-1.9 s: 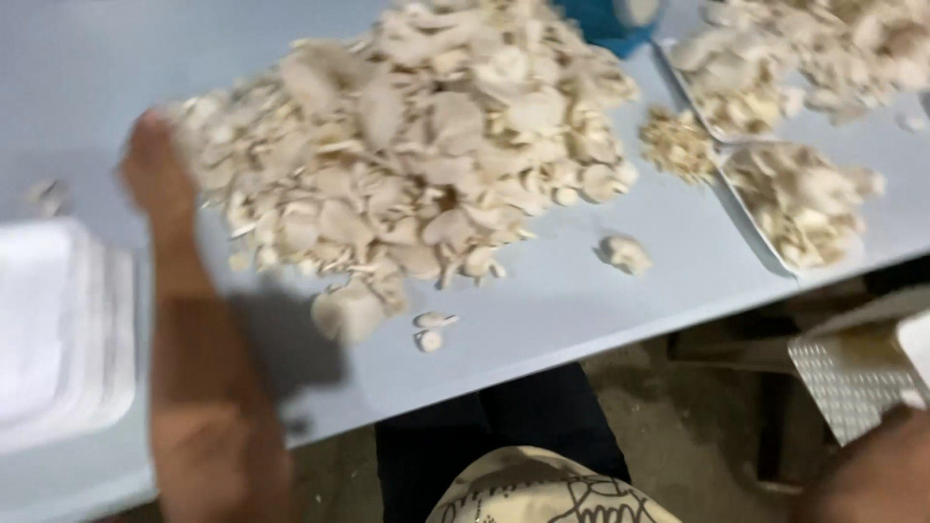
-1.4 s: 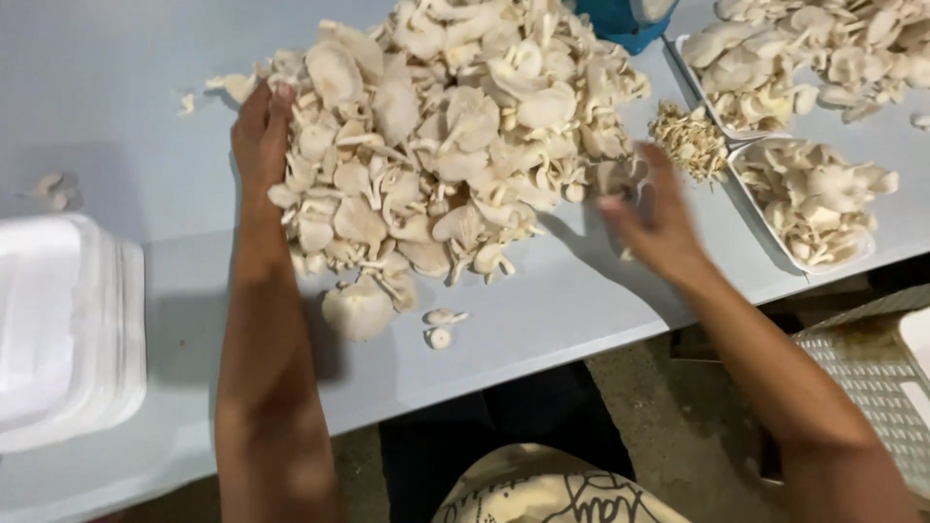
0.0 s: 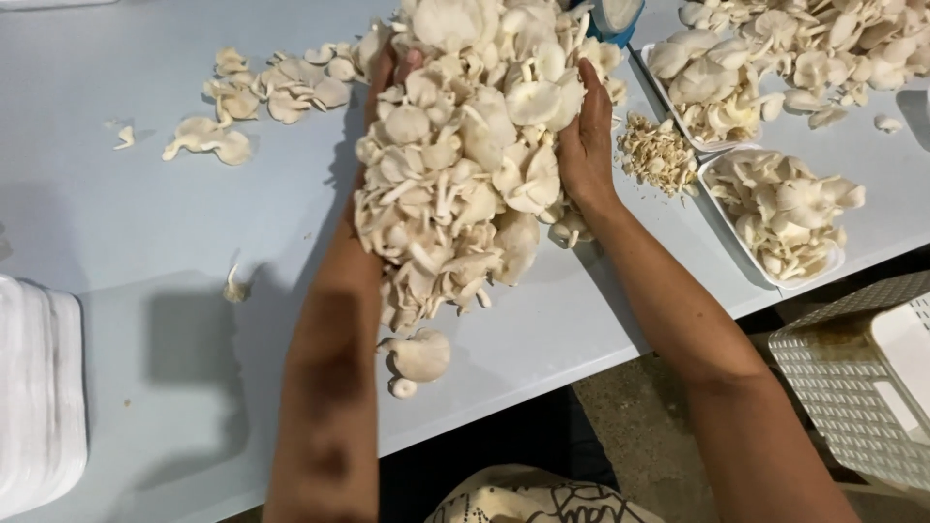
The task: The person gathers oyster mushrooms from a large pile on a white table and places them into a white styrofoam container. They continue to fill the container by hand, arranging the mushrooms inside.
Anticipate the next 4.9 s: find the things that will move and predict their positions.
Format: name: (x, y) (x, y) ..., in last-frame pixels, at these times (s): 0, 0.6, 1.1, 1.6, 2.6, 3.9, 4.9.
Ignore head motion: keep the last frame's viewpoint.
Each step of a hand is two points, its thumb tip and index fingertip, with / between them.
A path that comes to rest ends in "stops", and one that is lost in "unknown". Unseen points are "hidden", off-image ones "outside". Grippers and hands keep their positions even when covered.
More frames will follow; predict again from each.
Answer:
large pile of oyster mushrooms: (465, 145) (451, 162) (449, 155) (450, 148) (438, 156) (464, 157) (468, 112)
left hand: (433, 61)/(411, 21) (252, 58)/(262, 48) (242, 53)/(218, 49) (340, 83)/(330, 64) (28, 140)/outside unknown
right hand: (570, 113)/(585, 62) (592, 128)/(585, 79) (613, 96)/(602, 66) (589, 99)/(591, 70) (593, 101)/(587, 77) (403, 323)/(392, 310) (521, 237)/(492, 219)

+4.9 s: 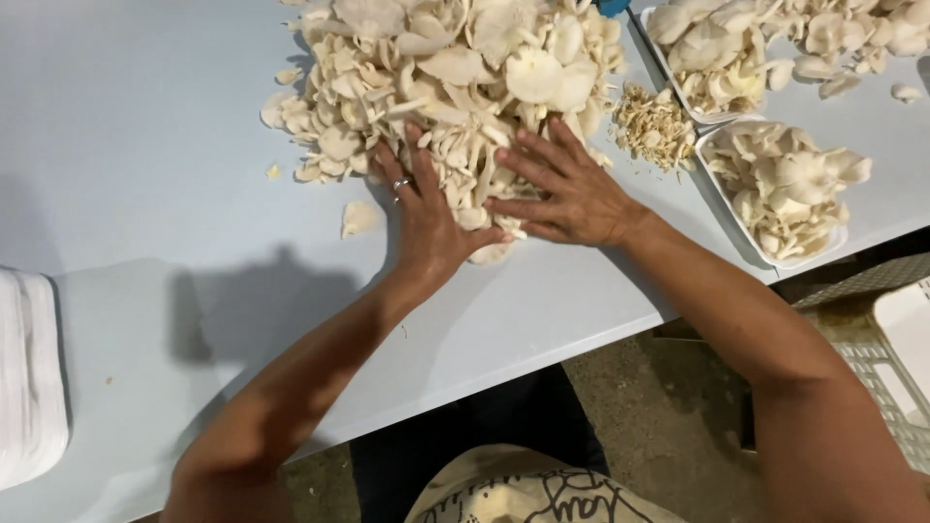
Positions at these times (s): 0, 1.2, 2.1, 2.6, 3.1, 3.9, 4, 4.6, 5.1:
large pile of oyster mushrooms: (450, 94) (424, 132) (435, 134) stops
white styrofoam tray: hidden hidden hidden hidden outside (130, 325) (191, 316) (262, 259) (288, 246)
left hand: (515, 241)/(417, 133) (253, 234)/(244, 215) outside unknown
right hand: (510, 228)/(479, 209) (420, 319)/(394, 303) (424, 331)/(404, 317) (442, 344)/(430, 327) (430, 326)/(414, 313) (253, 346)/(229, 261) (246, 326)/(226, 249) (343, 247)/(323, 186) (368, 223)/(363, 157)

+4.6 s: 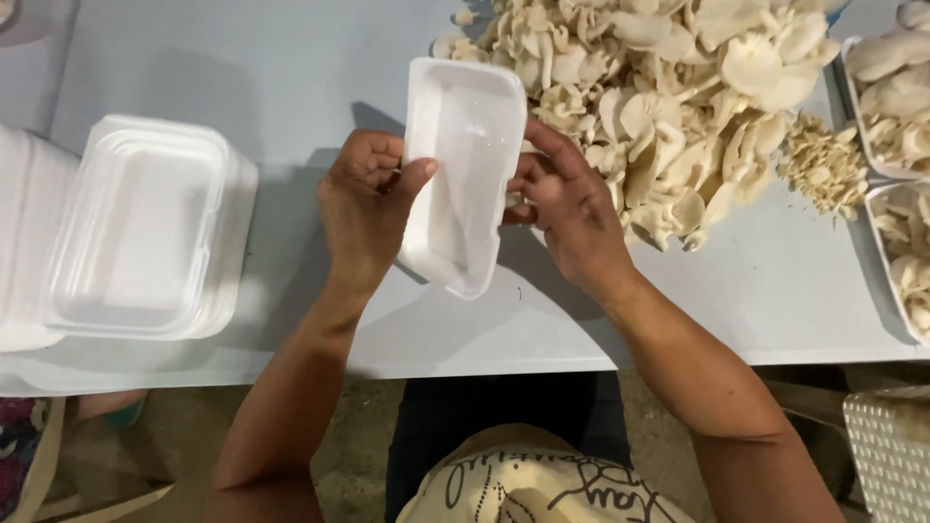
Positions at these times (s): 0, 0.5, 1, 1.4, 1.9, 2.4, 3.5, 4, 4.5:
white styrofoam tray: (462, 174) (477, 170) (501, 207) (492, 290) (502, 283) (524, 280) stops
white styrofoam tray: hidden hidden (141, 166) (146, 205) (186, 211) stops
foam tray full of mushrooms: (904, 259) (904, 259) (904, 259) (904, 259) (904, 259) (904, 259) outside outside outside
left hand: (426, 157)/(400, 157) (431, 160)/(404, 153) (92, 175)/(29, 149) (80, 179)/(33, 159) (433, 109)/(413, 123) (558, 195)/(560, 196) (429, 195)/(428, 181) (441, 207)/(438, 192) (446, 210)/(443, 197)
right hand: (545, 183)/(522, 123) (542, 172)/(559, 106) (543, 167)/(553, 106) (530, 243)/(513, 223) (534, 228)/(528, 209) (573, 202)/(565, 187) (914, 295)/(912, 287) outside outside

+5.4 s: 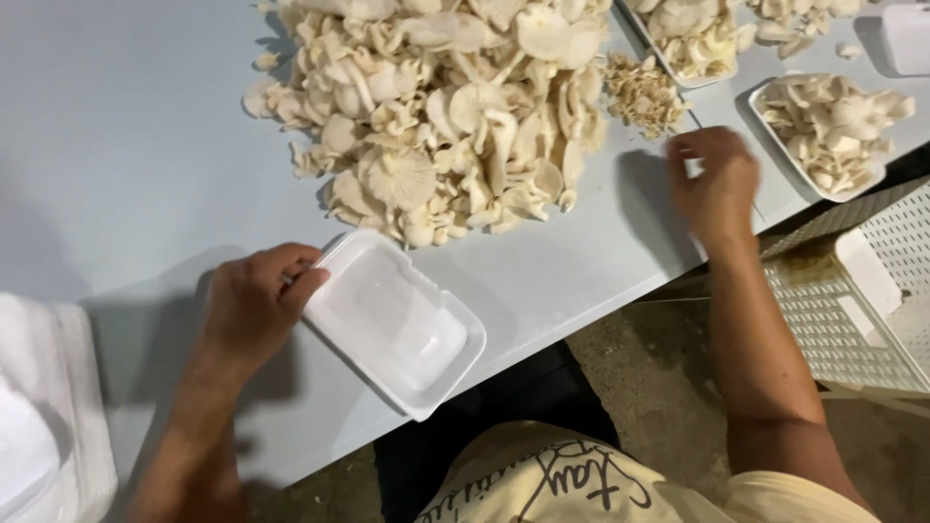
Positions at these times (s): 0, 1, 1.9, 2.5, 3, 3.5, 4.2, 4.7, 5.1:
white styrofoam tray: (392, 323) (419, 375) (408, 324) stops
small oyster mushroom: hidden hidden hidden hidden (293, 179) (339, 244) (385, 303) stops
small oyster mushroom: hidden hidden hidden hidden hidden (429, 223) (398, 287) stops
left hand: (320, 272)/(318, 259) (363, 309)/(365, 301) (301, 202)/(296, 218) (303, 175)/(315, 159) (306, 190)/(307, 161) (352, 258)/(370, 233) (286, 182)/(284, 171) (269, 160)/(277, 145) (310, 263)/(347, 245)
right hand: (679, 151)/(668, 143) (409, 374)/(411, 369) (461, 130)/(440, 135) (438, 153)/(430, 150) (395, 113)/(393, 104) (405, 233)/(387, 217) (409, 262)/(404, 264) (398, 233)/(394, 221) (390, 209)/(385, 215)

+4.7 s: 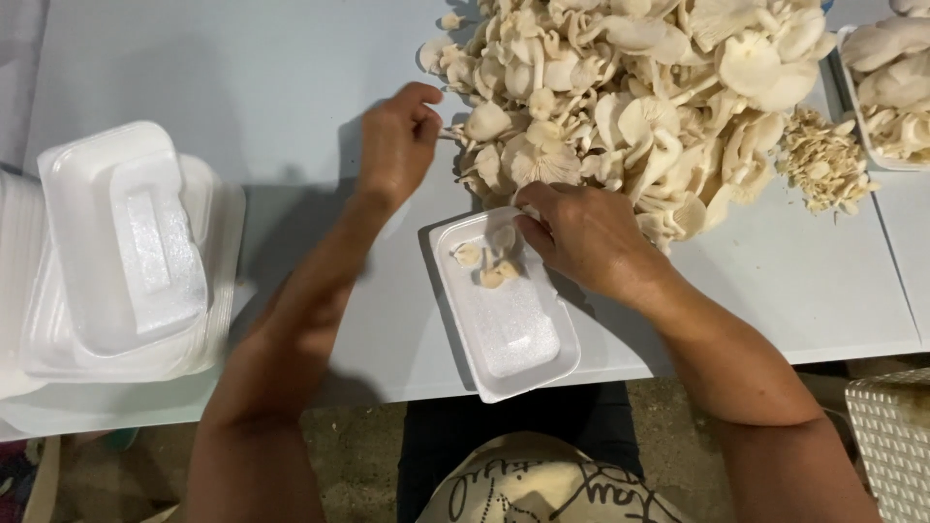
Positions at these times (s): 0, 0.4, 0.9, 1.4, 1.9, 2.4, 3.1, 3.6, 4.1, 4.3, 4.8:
round-capped oyster mushroom: hidden hidden hidden hidden hidden (524, 231) (523, 268) stops
left hand: (428, 114)/(441, 102) (431, 218)/(467, 213) (477, 191)/(496, 193) (490, 201)/(490, 185) (485, 251)/(503, 259) (466, 217)/(467, 213) (470, 227)/(480, 215) (470, 232)/(482, 225) (463, 225)/(479, 214) (458, 224)/(475, 216) (464, 231)/(469, 222)
right hand: (524, 218)/(523, 206) (529, 193)/(522, 197) (496, 171)/(493, 165) (497, 199)/(501, 189) (543, 152)/(558, 136) (542, 210)/(520, 212) (535, 211)/(528, 203) (550, 91)/(554, 94) (475, 271)/(455, 272) (466, 262)/(454, 259) (573, 223)/(565, 207)

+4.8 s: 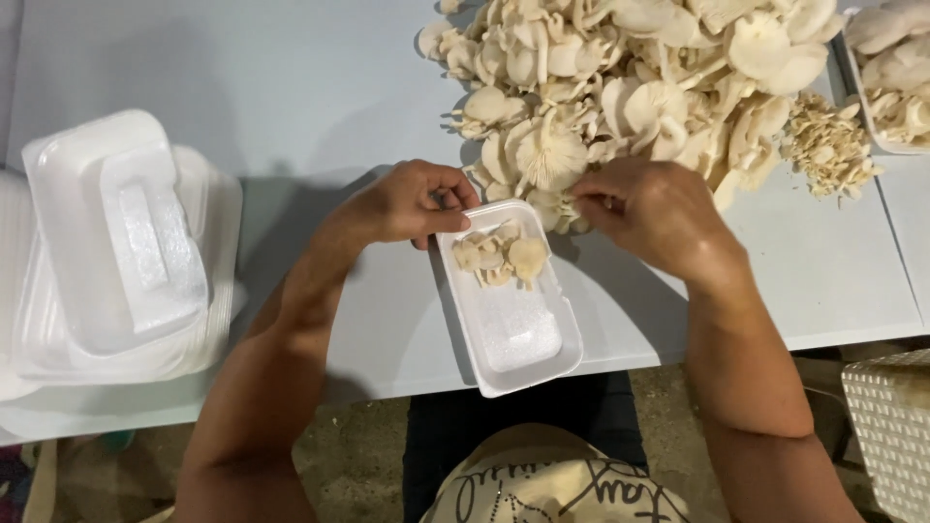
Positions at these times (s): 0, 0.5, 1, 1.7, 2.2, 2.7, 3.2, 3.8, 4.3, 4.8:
large gilled oyster mushroom: (549, 154) (549, 154) (549, 154) (549, 154) (549, 154) (541, 162) outside outside stops
broad pale oyster mushroom: (654, 110) (654, 110) (654, 110) (654, 110) (654, 110) (657, 109) (764, 81) outside outside outside
left hand: (466, 223)/(470, 214) (474, 220)/(473, 208) (468, 215)/(469, 207) (475, 211)/(480, 199) (484, 213)/(484, 197) (549, 123)/(535, 118) outside outside outside outside
right hand: (578, 213)/(569, 196) (579, 209)/(567, 197) (570, 217)/(569, 202) (576, 199)/(570, 204) (606, 211)/(617, 219) (646, 137)/(659, 94) (801, 27)/outside outside (879, 10)/(848, 8) (867, 62)/(855, 49)

